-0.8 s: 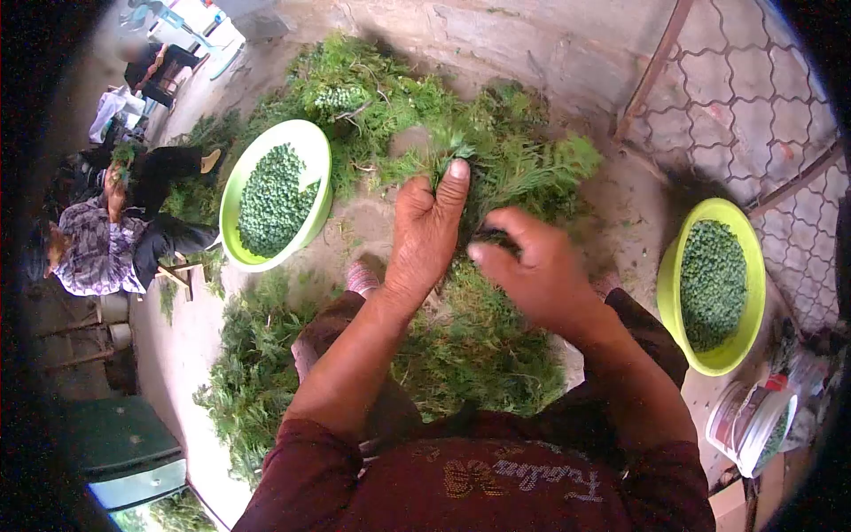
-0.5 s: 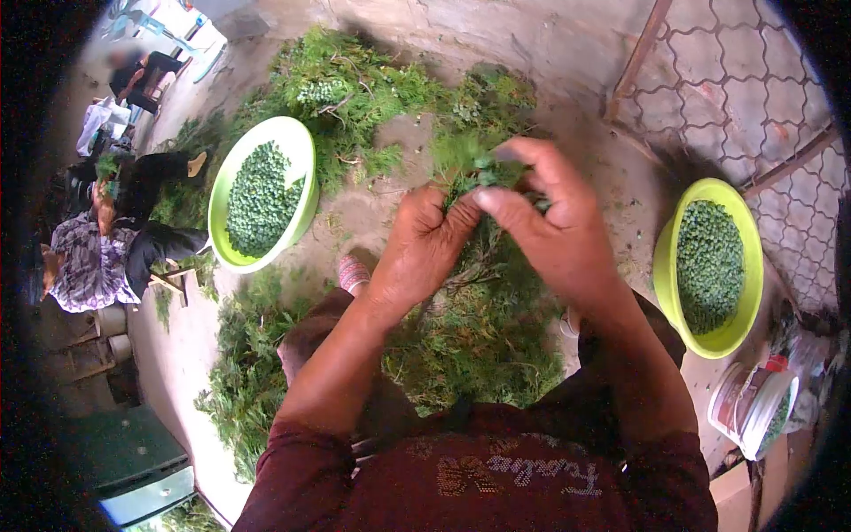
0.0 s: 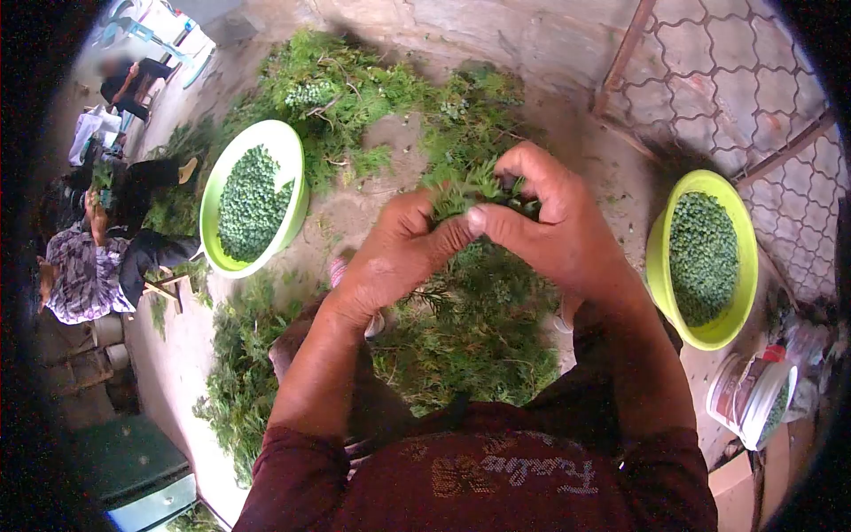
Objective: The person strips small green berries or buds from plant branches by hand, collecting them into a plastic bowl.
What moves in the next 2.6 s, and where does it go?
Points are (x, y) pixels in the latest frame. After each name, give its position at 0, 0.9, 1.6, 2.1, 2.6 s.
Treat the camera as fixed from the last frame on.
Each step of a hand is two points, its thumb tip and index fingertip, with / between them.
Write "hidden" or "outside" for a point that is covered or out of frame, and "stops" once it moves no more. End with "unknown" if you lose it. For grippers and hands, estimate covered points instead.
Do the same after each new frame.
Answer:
green cypress branch: (465, 226) (456, 228) (456, 244) (468, 200) hidden
handful of green berries: (528, 206) (530, 205) (505, 204) (770, 180) hidden
left hand: (477, 223)/(483, 211) (457, 200)/(462, 187) (466, 211)/(474, 197) (451, 190)/(451, 170) (479, 203)/(460, 162)
right hand: (483, 217)/(498, 186) (516, 147)/(503, 159) (471, 205)/(475, 180) (750, 146)/(749, 139) (754, 233)/(754, 234)

